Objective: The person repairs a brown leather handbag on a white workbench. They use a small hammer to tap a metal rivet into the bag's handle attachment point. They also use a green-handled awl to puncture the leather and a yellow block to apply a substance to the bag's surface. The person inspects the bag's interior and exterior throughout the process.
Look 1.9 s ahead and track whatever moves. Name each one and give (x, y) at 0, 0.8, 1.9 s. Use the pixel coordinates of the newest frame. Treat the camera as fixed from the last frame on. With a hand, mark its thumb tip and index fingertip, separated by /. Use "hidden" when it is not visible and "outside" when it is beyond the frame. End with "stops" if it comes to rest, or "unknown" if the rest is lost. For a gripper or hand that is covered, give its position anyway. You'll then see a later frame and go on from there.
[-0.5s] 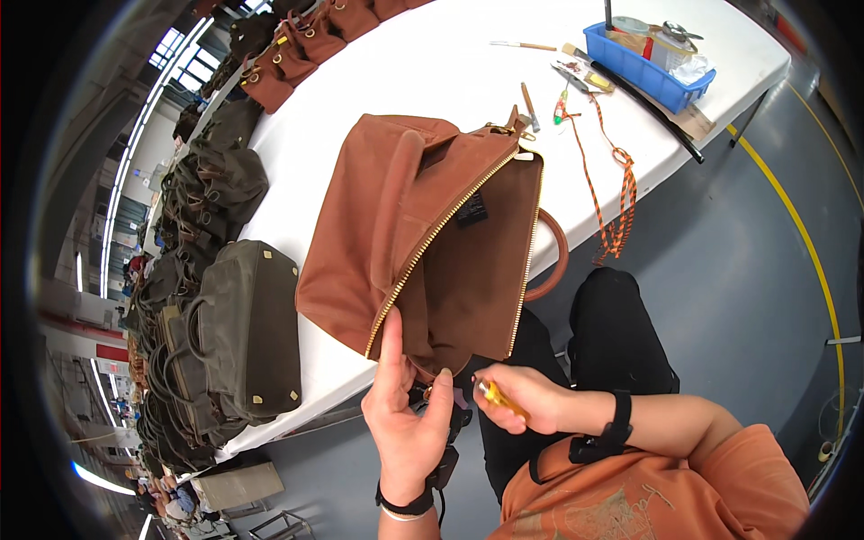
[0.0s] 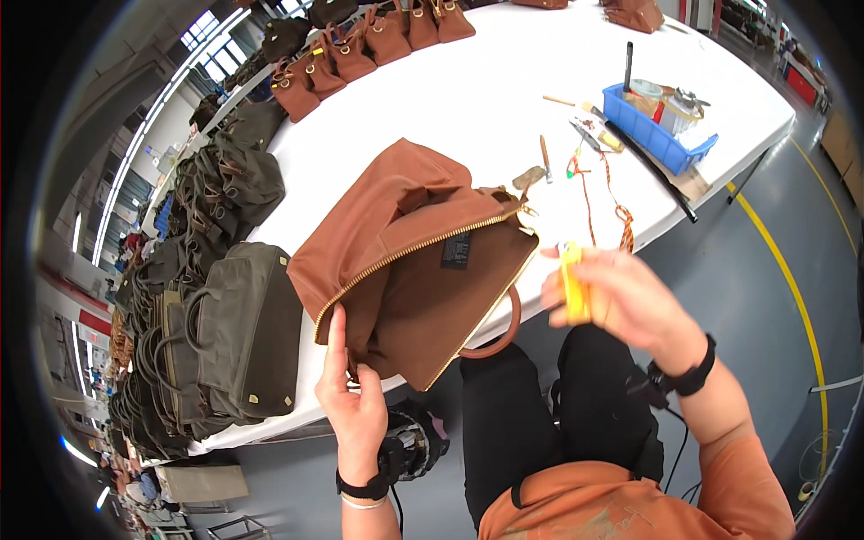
yellow lighter: (575, 283) (562, 182) (562, 182)
left hand: (364, 370)/(338, 309) (389, 368)/(388, 348) (390, 331)/(425, 326)
right hand: (577, 264)/(550, 261) (544, 242)/(524, 204) (487, 356)/(459, 314)

